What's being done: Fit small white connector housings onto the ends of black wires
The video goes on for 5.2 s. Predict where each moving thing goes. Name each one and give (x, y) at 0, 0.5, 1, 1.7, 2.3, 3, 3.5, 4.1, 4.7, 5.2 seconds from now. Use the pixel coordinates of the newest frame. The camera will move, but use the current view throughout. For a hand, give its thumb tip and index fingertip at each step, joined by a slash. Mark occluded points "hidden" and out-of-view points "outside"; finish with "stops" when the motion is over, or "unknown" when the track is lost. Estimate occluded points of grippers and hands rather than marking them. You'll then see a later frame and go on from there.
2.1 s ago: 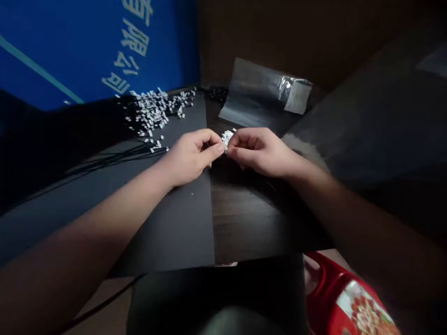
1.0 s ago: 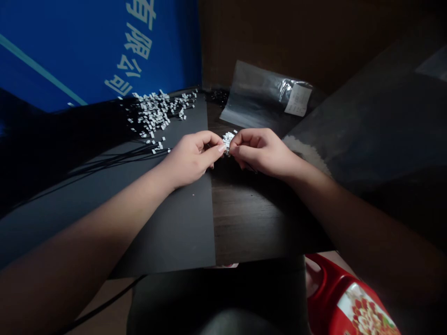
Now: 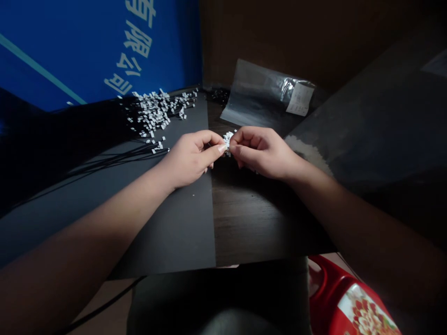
thin black wire: (264, 185) (264, 185) (264, 186) (264, 186) (263, 188) (260, 191) (260, 190) (260, 193) (257, 194) (255, 196)
right hand: (229, 155)/(233, 154) (229, 155)/(234, 153) (228, 156)/(232, 153) (218, 154)/(231, 155) (229, 157)/(229, 158) (229, 154)/(228, 157) stops

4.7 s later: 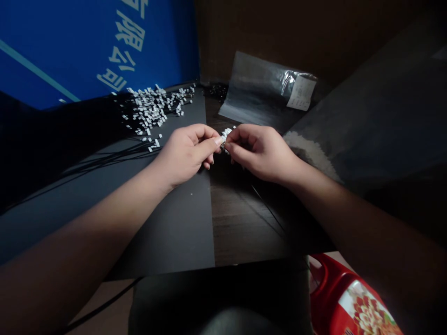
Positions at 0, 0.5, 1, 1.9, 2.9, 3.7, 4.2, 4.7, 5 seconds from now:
thin black wire: (256, 193) (254, 194) (254, 193) (251, 194) (239, 197) (247, 194) stops
left hand: (227, 143)/(220, 147) (225, 143)/(220, 146) (226, 141)/(220, 146) (224, 142)/(223, 146) (224, 141)/(219, 146) (222, 139)/(218, 146) (229, 145)/(230, 135) (227, 144)/(225, 141) (223, 143)/(222, 145)

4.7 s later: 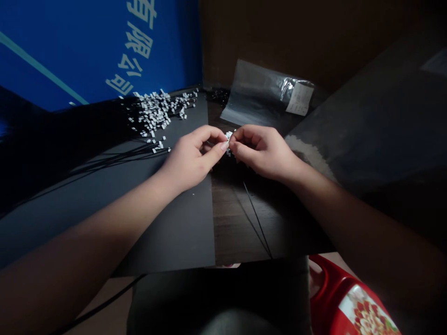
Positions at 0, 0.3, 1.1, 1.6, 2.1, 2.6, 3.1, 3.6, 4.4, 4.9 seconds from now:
thin black wire: (249, 195) (247, 195) (263, 194) (264, 195) (262, 193) (263, 189) (263, 190) (263, 191) (258, 192) (251, 194)
left hand: (229, 147)/(226, 143) (225, 145)/(224, 147) (227, 142)/(224, 143) (225, 144)/(222, 148) (216, 138)/(215, 146) (220, 144)/(220, 149) (218, 140)/(222, 132) (232, 138)/(229, 132) (229, 138)/(224, 141) (231, 139)/(225, 139)
right hand: (230, 151)/(230, 150) (228, 153)/(229, 152) (227, 142)/(231, 146) (228, 144)/(232, 147) (231, 142)/(235, 145) (226, 132)/(237, 142) (220, 134)/(233, 143) (222, 139)/(229, 150) (211, 158)/(220, 156) (215, 153)/(223, 158)

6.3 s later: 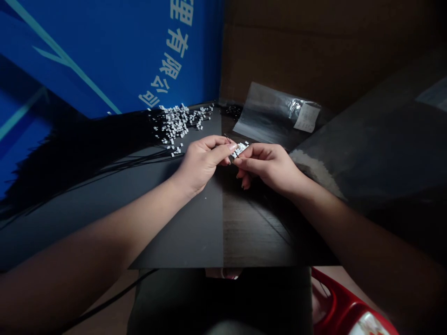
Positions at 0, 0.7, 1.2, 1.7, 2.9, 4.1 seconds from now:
thin black wire: (265, 197) (266, 193) (267, 191) (267, 191) (268, 191) (271, 189)
left hand: (241, 146)/(236, 149) (232, 142)/(231, 145) (230, 140)/(228, 142) (236, 144)/(232, 148) (232, 140)/(231, 142) (244, 145)/(241, 145)
right hand: (229, 162)/(241, 166) (229, 164)/(242, 165) (231, 162)/(243, 164) (231, 162)/(243, 164) (234, 163)/(242, 164) (239, 169)/(244, 173)

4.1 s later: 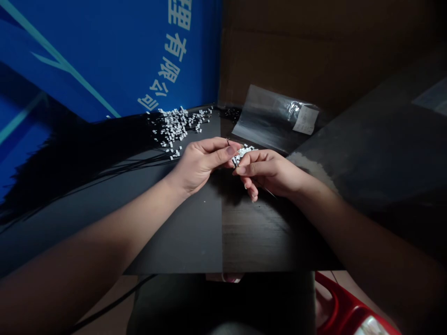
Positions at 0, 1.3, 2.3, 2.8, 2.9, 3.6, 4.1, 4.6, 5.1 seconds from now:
left hand: (243, 149)/(240, 149) (229, 134)/(227, 142) (227, 132)/(223, 143) (221, 136)/(221, 144) (222, 136)/(221, 144) (234, 145)/(230, 153) (237, 152)/(234, 150) (242, 153)/(237, 152) (242, 156)/(239, 150)
right hand: (238, 173)/(243, 176) (234, 162)/(245, 166) (240, 161)/(243, 165) (239, 162)/(243, 165) (239, 162)/(245, 165) (232, 165)/(240, 170) (232, 155)/(242, 166) (231, 159)/(242, 168) (236, 160)/(242, 167)

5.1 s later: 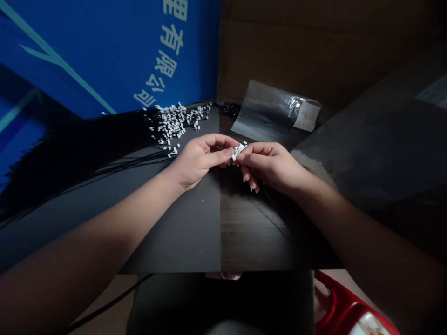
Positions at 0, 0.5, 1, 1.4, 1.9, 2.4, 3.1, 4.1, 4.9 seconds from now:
thin black wire: (265, 195) (268, 195) (266, 195) (263, 195) (261, 197) (258, 193) (261, 192) (263, 203) (265, 204)
left hand: (240, 154)/(238, 147) (242, 151)/(239, 145) (236, 144)/(231, 148) (243, 148)/(232, 153) (240, 147)/(231, 153) (239, 149)/(233, 157) (242, 148)/(232, 154) (240, 150)/(233, 156) (239, 151)/(233, 159)

